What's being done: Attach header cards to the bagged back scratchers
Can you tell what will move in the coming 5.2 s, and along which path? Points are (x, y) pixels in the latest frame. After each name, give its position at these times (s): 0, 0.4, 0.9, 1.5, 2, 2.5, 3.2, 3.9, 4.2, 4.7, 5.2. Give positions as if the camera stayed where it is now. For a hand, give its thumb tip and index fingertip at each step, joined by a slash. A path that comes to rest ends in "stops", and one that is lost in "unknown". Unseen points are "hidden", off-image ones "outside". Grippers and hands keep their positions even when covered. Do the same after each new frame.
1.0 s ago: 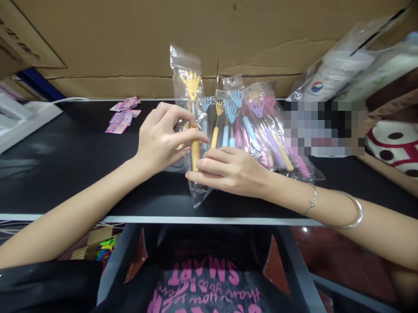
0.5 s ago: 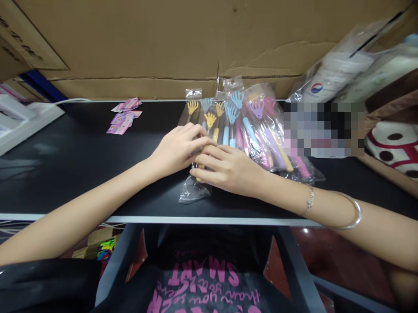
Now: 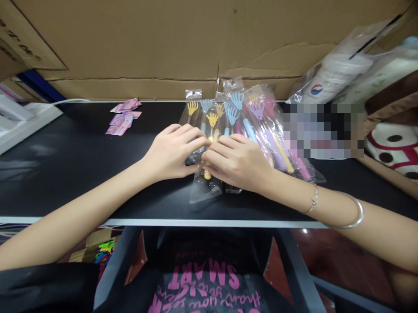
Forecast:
bagged yellow back scratcher: (210, 146) (213, 143) (211, 138) (210, 137) (210, 138) (209, 138) (209, 139) (209, 142) (207, 141) (206, 138) (201, 137)
left hand: (201, 159)/(206, 146) (208, 159)/(199, 153) (203, 144)/(194, 145) (202, 147)/(195, 146) (201, 148)/(195, 147) (201, 150)/(194, 150) (200, 151)/(194, 150) (202, 153)/(198, 147) (204, 158)/(199, 148) (205, 155)/(202, 144) (204, 153)/(198, 146)
right hand: (204, 161)/(207, 158) (206, 163)/(207, 164) (220, 152)/(199, 148) (217, 158)/(200, 152) (213, 157)/(197, 152) (207, 162)/(198, 154) (206, 161)/(200, 156) (206, 162)/(199, 156) (205, 164)/(202, 155) (203, 167)/(200, 154) (204, 192)/(196, 160)

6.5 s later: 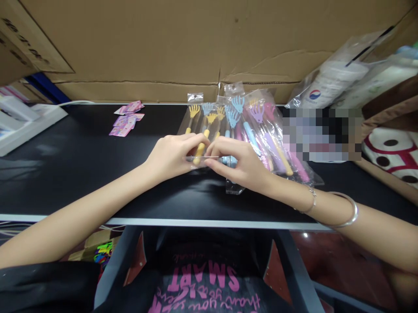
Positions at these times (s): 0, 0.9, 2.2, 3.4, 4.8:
left hand: (208, 158)/(203, 149) (213, 152)/(209, 148) (219, 158)/(205, 154) (219, 158)/(206, 153) (211, 147)/(207, 149)
right hand: (204, 161)/(214, 167) (209, 150)/(215, 145) (208, 155)/(214, 143) stops

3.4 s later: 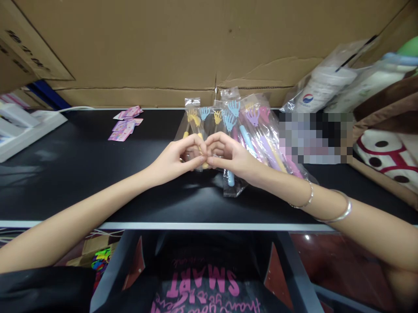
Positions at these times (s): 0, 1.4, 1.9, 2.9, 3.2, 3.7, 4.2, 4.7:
left hand: (214, 161)/(202, 157) (207, 151)/(204, 153) (204, 149)/(204, 152) (205, 149)/(204, 151) (206, 150)/(204, 150) (206, 150)/(204, 151) (207, 152)/(204, 154) (207, 155)/(207, 157)
right hand: (203, 161)/(206, 147) (206, 159)/(207, 147) (207, 158)/(207, 147) (211, 160)/(209, 146) (213, 162)/(209, 146) (208, 158)/(209, 146) (210, 160)/(208, 149) (205, 163)/(208, 156)

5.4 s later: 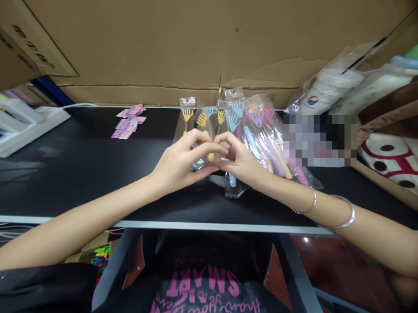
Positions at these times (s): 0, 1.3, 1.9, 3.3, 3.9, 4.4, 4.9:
bagged yellow back scratcher: (206, 137) (162, 125) stops
left hand: (215, 164)/(224, 152) (154, 134)/(169, 135) (164, 148)/(166, 149) (216, 167)/(223, 162) (215, 168)/(222, 163) (206, 149)/(215, 147) (183, 132)/(185, 121)
right hand: (206, 162)/(217, 147) (208, 180)/(206, 186) (205, 179)/(199, 184) (205, 181)/(199, 187) (204, 181)/(198, 186) (214, 169)/(206, 177) (253, 123)/(251, 107)

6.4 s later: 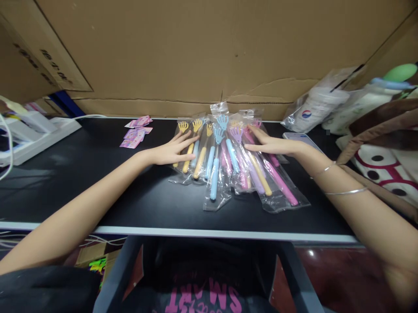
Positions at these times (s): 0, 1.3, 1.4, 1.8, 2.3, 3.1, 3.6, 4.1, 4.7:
bagged yellow back scratcher: (180, 143) (156, 140) (156, 139) (153, 136) stops
pile of bagged back scratchers: (232, 159) (193, 153) stops
left hand: (197, 158)/(198, 136) (186, 139)/(177, 124) (186, 139)/(176, 124) (182, 139)/(176, 122) (186, 137)/(181, 123) stops
right hand: (243, 148)/(243, 125) (192, 137)/(204, 118) (190, 137)/(203, 118) (207, 125)/(207, 115) (229, 144)/(227, 134) stops

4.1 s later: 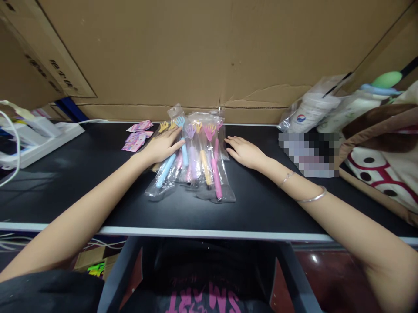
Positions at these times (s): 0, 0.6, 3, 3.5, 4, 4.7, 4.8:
pile of bagged back scratchers: (192, 157) (192, 157) (192, 157) (192, 157) (192, 157) (178, 153) (174, 151)
pink header cards: (137, 136) (137, 136) hidden (124, 151) (113, 170) (87, 212) (94, 218)
right hand: (227, 149)/(224, 140) (227, 149)/(225, 140) (227, 149)/(224, 141) (228, 150)/(225, 142) (216, 150)/(214, 132) (182, 159)/(181, 142) (176, 157)/(176, 140)

